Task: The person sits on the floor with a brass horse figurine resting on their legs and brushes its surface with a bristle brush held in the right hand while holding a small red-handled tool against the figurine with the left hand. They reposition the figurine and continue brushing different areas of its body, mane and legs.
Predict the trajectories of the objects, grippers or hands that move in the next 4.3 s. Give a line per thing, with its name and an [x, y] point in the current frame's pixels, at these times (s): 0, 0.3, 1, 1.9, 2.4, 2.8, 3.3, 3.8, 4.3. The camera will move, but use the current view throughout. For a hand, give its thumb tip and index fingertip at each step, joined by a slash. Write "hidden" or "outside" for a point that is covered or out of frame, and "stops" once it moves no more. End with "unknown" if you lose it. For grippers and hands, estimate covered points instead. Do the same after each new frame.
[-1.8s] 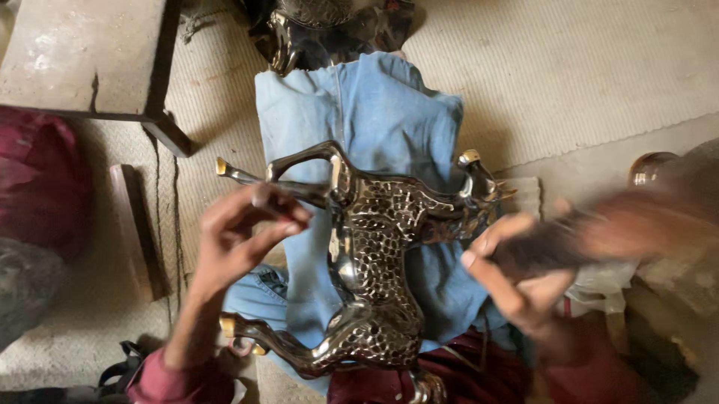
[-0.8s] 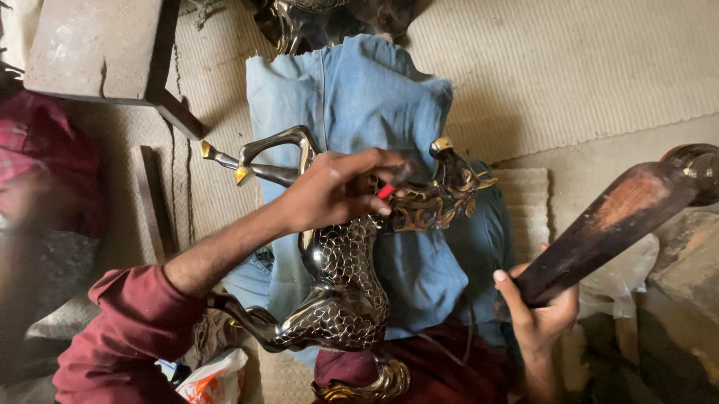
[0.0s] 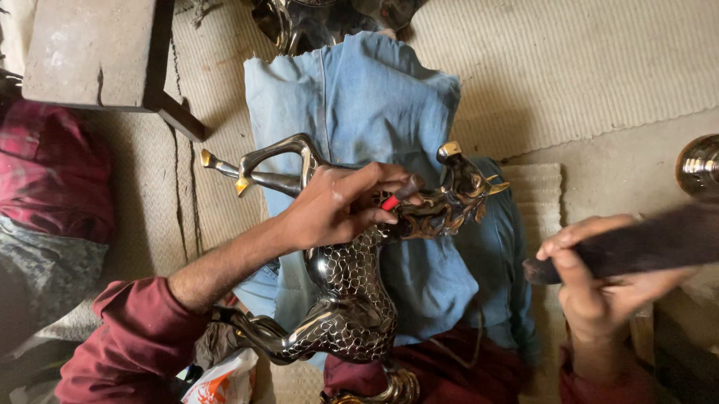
dark wooden mallet: [640, 247] [465, 189] [467, 175] [509, 171] [494, 189] [479, 199] [512, 198] [506, 206] [519, 219]
small red-handled chisel: [399, 196] [396, 201] [403, 197] [406, 199] [406, 199] [405, 201] [410, 202] [411, 206] [368, 171]
left hand: [389, 220]/[402, 173] [389, 220]/[404, 177] [393, 217]/[408, 181] [392, 219]/[416, 177] [384, 218]/[417, 178] [386, 220]/[419, 181] [377, 219]/[423, 184] [379, 223]/[429, 187] [367, 194]/[391, 158]
right hand: [562, 245]/[686, 226] [517, 241]/[514, 197] [516, 223]/[511, 167] [511, 229]/[528, 161] [518, 236]/[527, 188] [515, 246]/[521, 188] [517, 248]/[545, 188] [516, 252]/[543, 197] [489, 258]/[526, 213]

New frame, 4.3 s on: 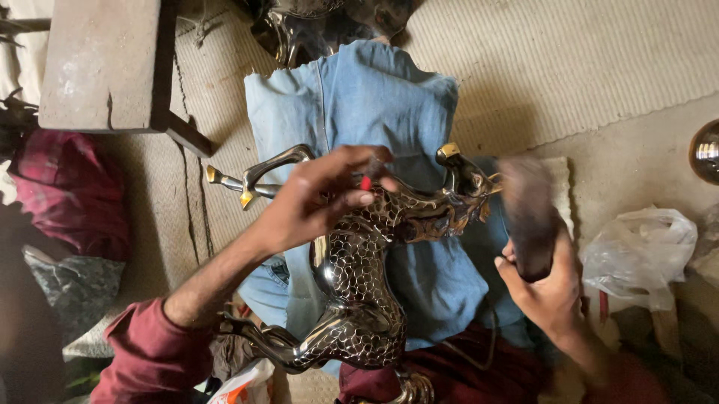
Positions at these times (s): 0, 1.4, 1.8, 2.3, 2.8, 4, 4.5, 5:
dark wooden mallet: [528, 215] [522, 158] [489, 134] [454, 161] [495, 145] [488, 166] [530, 148] [506, 166]
small red-handled chisel: [371, 176] [383, 188] [388, 186] [391, 186] [396, 187] [401, 186] [405, 187] [388, 180]
left hand: [372, 199]/[394, 162] [377, 209]/[383, 172] [380, 209]/[391, 164] [386, 209]/[399, 158] [390, 210]/[406, 158] [392, 208]/[416, 159] [396, 207]/[418, 161] [389, 205]/[393, 152]
right hand: [500, 257]/[536, 209] [509, 206]/[522, 184] [505, 209]/[516, 127] [514, 207]/[491, 143] [505, 214]/[508, 143] [515, 216]/[526, 157] [511, 217]/[535, 158] [501, 214]/[535, 160]

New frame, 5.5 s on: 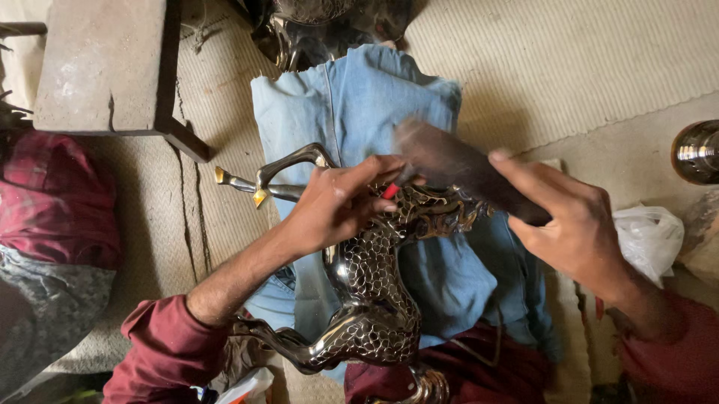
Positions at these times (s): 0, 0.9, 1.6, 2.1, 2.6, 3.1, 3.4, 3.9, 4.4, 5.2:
dark wooden mallet: [466, 168] [476, 168] [525, 130] [561, 133] [546, 137] [505, 158] [553, 126] [534, 148] [487, 161] [538, 132]
right hand: [510, 218]/[502, 157] [525, 211]/[502, 147] [521, 208]/[546, 115] [535, 200]/[549, 161] [534, 207]/[562, 126] [526, 208]/[530, 133] [531, 209]/[553, 129] [544, 199]/[577, 130] [531, 204]/[522, 138] [527, 203]/[551, 114]

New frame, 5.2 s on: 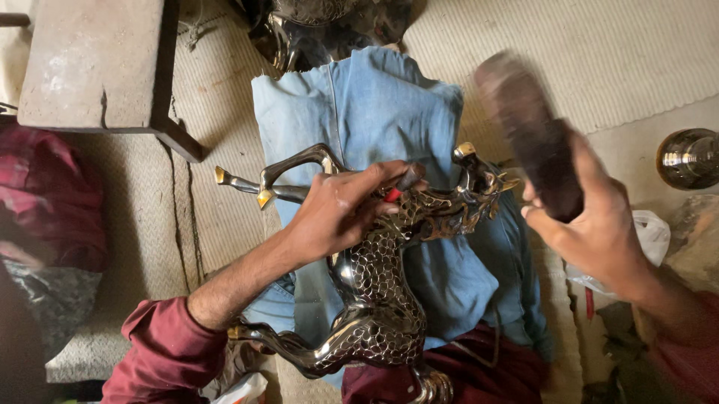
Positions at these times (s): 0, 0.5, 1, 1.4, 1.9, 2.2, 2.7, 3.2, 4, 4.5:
dark wooden mallet: [534, 137] [483, 168] [479, 179] [497, 162] [481, 176] [504, 153] [492, 157] [488, 172] [536, 132] [501, 164]
right hand: [522, 206]/[547, 119] [525, 214]/[511, 154] [533, 211]/[526, 141] [536, 211]/[536, 134] [546, 211]/[510, 149] [534, 208]/[537, 123] [541, 207]/[530, 142] [548, 193]/[531, 132] [544, 195]/[561, 104] [564, 194]/[542, 143]

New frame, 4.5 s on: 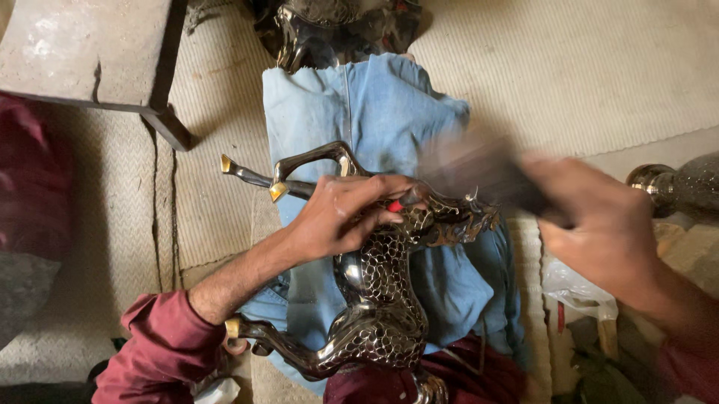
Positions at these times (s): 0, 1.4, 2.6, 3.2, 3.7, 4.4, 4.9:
dark wooden mallet: [494, 180] [496, 178] [504, 182] [502, 178] [547, 138] [526, 160] [494, 179]
small red-handled chisel: [401, 202] [405, 201] [408, 201] [408, 200] [415, 199] [415, 200] [408, 203]
left hand: [388, 215]/[407, 183] [400, 214]/[411, 184] [408, 213]/[410, 187] [401, 212]/[417, 181] [404, 212]/[421, 178] [407, 213]/[417, 188] [407, 214]/[425, 178]
right hand: [549, 212]/[536, 163] [560, 211]/[538, 158] [578, 208]/[555, 147] [568, 210]/[545, 145] [555, 204]/[577, 111] [565, 201]/[557, 141] [580, 200]/[523, 142]

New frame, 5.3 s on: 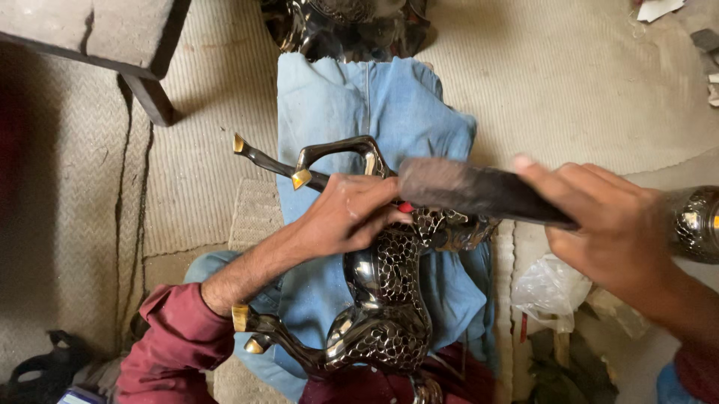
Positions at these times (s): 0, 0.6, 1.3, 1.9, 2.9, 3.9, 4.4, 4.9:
dark wooden mallet: [485, 191] [529, 155] [534, 148] [535, 155] [492, 196] [603, 189] [496, 269] [488, 261]
small red-handled chisel: [407, 206] [410, 203] [410, 203] [414, 204] [408, 208] [271, 197] [182, 353] hidden
left hand: [403, 217]/[419, 185] [404, 217]/[415, 186] [400, 217]/[411, 191] [397, 216]/[418, 190] [403, 221]/[421, 198] [295, 216]/[292, 178] [182, 322]/[165, 321] [257, 333]/[234, 332]
right hand: [551, 224]/[527, 155] [545, 213]/[565, 139] [541, 210]/[566, 130] [537, 215]/[569, 136] [551, 224]/[536, 175] [543, 213]/[589, 181] [479, 259]/[506, 237] [480, 258]/[496, 245]

